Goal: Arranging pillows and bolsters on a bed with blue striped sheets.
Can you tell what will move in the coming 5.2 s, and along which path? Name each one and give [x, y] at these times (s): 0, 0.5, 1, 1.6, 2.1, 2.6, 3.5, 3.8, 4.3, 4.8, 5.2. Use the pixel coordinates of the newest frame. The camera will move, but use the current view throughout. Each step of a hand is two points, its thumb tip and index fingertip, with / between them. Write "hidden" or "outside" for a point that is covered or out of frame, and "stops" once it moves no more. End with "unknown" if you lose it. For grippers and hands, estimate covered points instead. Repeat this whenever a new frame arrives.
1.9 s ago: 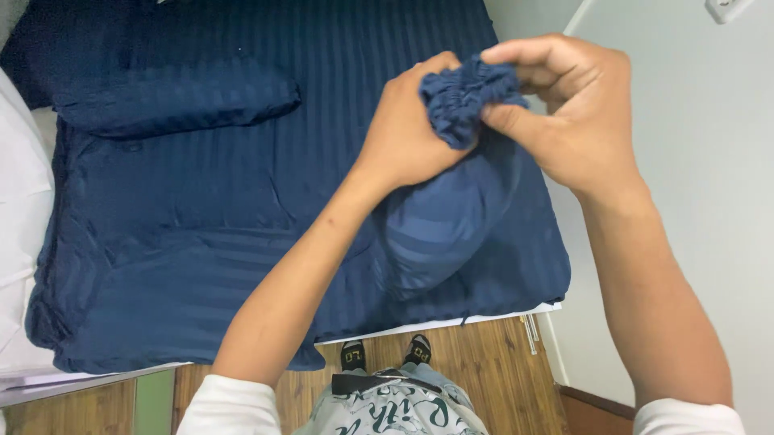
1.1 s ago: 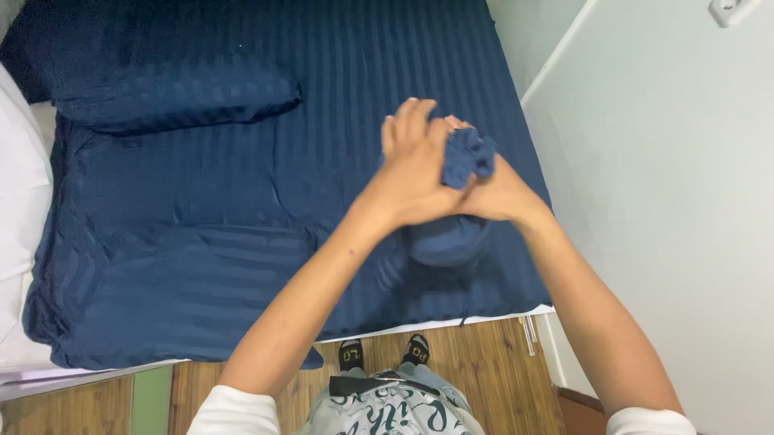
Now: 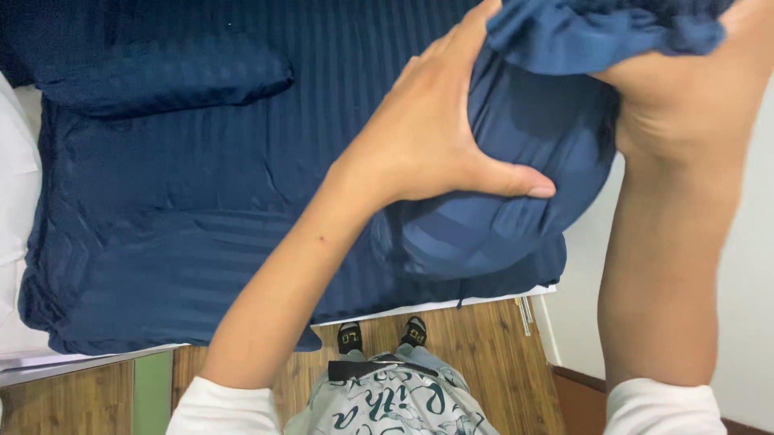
blue striped bolster with drawstring cover: [490, 199] [445, 181] [438, 190] [433, 180] [450, 199] [465, 202] [448, 226] [466, 224] [483, 219] [453, 230] [419, 256]
left hand: [540, 191]/outside [461, 103]/[452, 64] [461, 109]/[448, 73] [417, 89]/[411, 61] [501, 128]/[498, 85] [490, 207]/[485, 91] [446, 201]/[433, 157] [472, 241]/[457, 156] [392, 262]/[378, 178] [368, 259]/[359, 209] [351, 277]/[347, 235]
right hand: [549, 51]/outside [434, 116]/[469, 70] [405, 194]/[462, 81] [436, 215]/[498, 74] [427, 235]/[474, 106] [525, 115]/[539, 80] [431, 178]/[466, 143] [501, 183]/[533, 159] [588, 177]/[587, 173] [623, 198]/[627, 189] [558, 234]/[547, 234]

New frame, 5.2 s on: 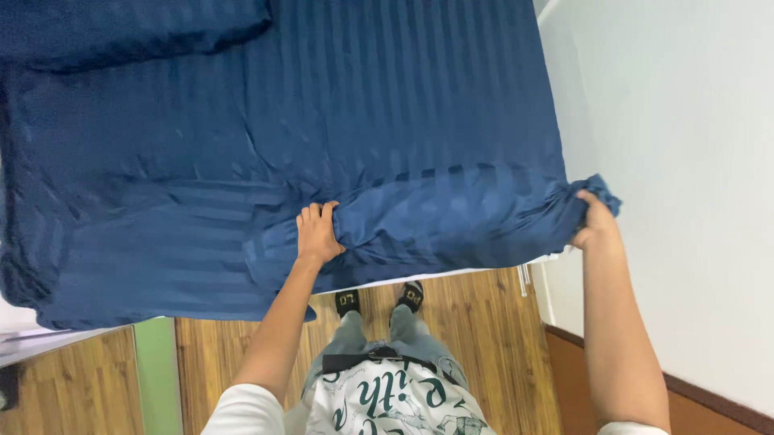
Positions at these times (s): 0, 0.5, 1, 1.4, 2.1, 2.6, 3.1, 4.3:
blue striped bolster with drawstring cover: [417, 224] [409, 239] [383, 236] [363, 226] [396, 210] [395, 206] [395, 208] [410, 210]
left hand: [342, 249]/[335, 204] [359, 269]/[347, 233] [478, 285]/[478, 201] [472, 240]/[462, 193] [335, 245]/[324, 208] [336, 279]/[310, 224] [333, 268]/[313, 220] [350, 218]/[348, 195]
right hand: [576, 194]/[563, 194] [542, 214]/[538, 211] [531, 226]/[503, 224] [498, 212]/[493, 196] [491, 198]/[519, 187] [452, 220]/[438, 171] [441, 229]/[429, 180] [459, 189]/[457, 175]

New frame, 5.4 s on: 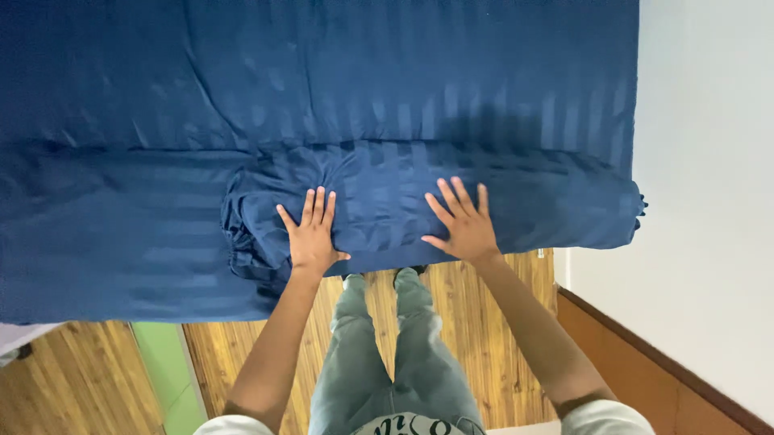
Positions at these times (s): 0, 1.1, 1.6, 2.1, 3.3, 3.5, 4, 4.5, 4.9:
blue striped bolster with drawstring cover: [426, 203] [409, 178] [420, 200] [433, 206] [425, 179] [421, 173] stops
left hand: [348, 259]/[332, 191] [341, 202]/[328, 165] [341, 219]/[329, 194] [349, 214]/[337, 186] [379, 209]/[362, 163] [379, 212]/[360, 164] [381, 211]/[357, 165] stops
right hand: [425, 241]/[430, 194] [474, 188]/[478, 162] [493, 200]/[501, 159] [453, 239]/[470, 206] [486, 230]/[520, 193] [490, 215]/[512, 163] [481, 200]/[497, 141] [486, 202]/[500, 141] [487, 205]/[503, 144]

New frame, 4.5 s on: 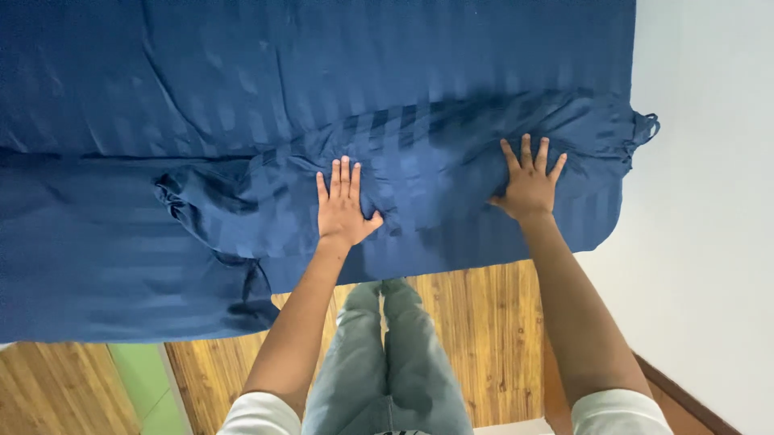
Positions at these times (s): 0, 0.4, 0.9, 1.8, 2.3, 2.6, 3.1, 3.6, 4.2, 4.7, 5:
blue striped bolster with drawstring cover: [417, 169] [414, 173] [415, 176] [410, 167] [405, 169] [419, 174] [435, 219] [434, 218] stops
left hand: [378, 213]/[352, 163] [379, 212]/[354, 161] [381, 210]/[355, 163] [437, 193]/[427, 154] [422, 218]/[426, 162] [414, 208]/[424, 171] [448, 227]/[453, 181] [494, 257]/[491, 193] [470, 246]/[481, 187] [465, 232]/[479, 194] [481, 255]/[485, 196]
right hand: [486, 205]/[503, 140] [487, 208]/[505, 143] [492, 206]/[511, 147] [537, 205]/[563, 149] [548, 190]/[547, 156] [569, 202]/[574, 161] [568, 218]/[588, 174] [542, 233]/[562, 188] [550, 268]/[563, 200] [557, 225]/[557, 195] [553, 222]/[552, 184]

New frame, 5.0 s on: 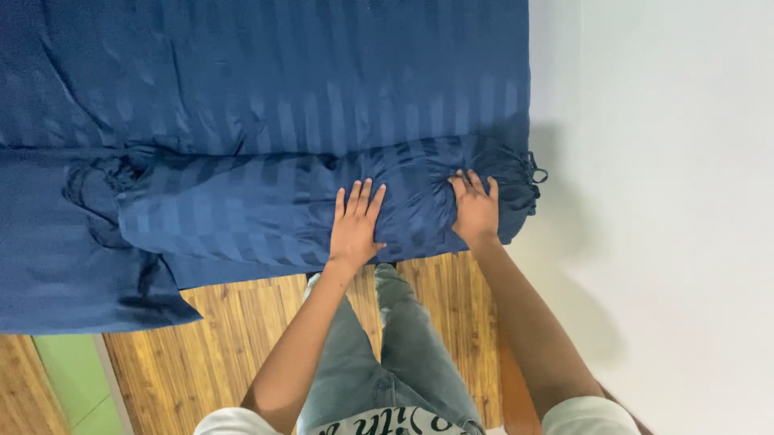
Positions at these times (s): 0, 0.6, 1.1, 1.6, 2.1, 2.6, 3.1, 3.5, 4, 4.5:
blue striped bolster with drawstring cover: [330, 208] [323, 201] [322, 190] [328, 184] [330, 184] [324, 180] [323, 176] [327, 176] [346, 187] [329, 178]
left hand: [381, 246]/[380, 185] [286, 203]/[266, 174] [287, 173]/[274, 152] [296, 187]/[276, 157] [243, 196]/[205, 157] [246, 183]/[209, 150] [211, 189]/[180, 159] [218, 195]/[191, 170] [224, 211]/[201, 191] [262, 209]/[241, 162]
right hand: [456, 216]/[452, 179] [449, 231]/[453, 173] [429, 230]/[451, 167] [385, 220]/[390, 159] [381, 221]/[393, 159] [309, 220]/[322, 160] [314, 213]/[330, 161] [309, 216]/[320, 161] [295, 233]/[285, 183] [282, 213]/[276, 164]

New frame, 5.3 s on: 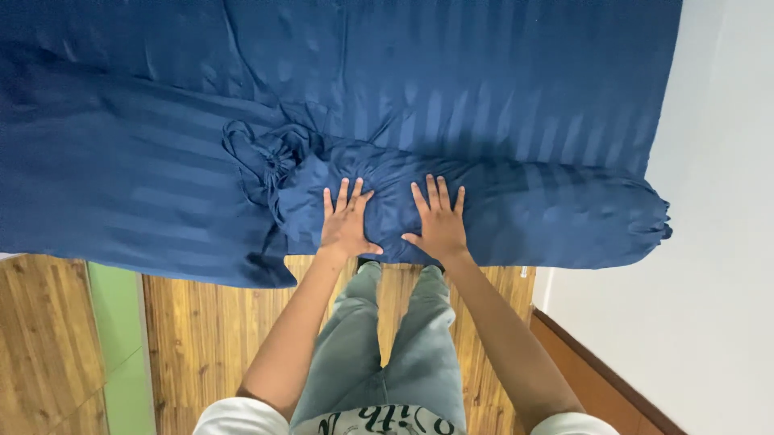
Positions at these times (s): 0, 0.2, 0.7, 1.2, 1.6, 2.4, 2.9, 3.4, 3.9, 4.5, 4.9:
blue striped bolster with drawstring cover: [462, 211] [459, 215] [461, 217] [454, 224] [471, 218] [469, 215] [464, 210] [453, 181] [458, 178] [441, 155] [436, 148]
left hand: [380, 251]/[368, 189] [370, 263]/[367, 191] [362, 239]/[367, 196] [361, 245]/[361, 222] [355, 259]/[352, 194] [330, 246]/[325, 200] [406, 272]/[402, 198] [381, 198]/[395, 139] [392, 215]/[396, 156] [399, 179]/[406, 127] [402, 170]/[405, 112]
right hand: [402, 237]/[414, 183] [414, 265]/[420, 202] [438, 229]/[420, 206] [400, 275]/[399, 208] [416, 245]/[410, 198] [472, 259]/[496, 195] [482, 232]/[483, 206] [469, 245]/[489, 193] [498, 189]/[485, 158] [475, 198]/[481, 145] [478, 192]/[516, 150]

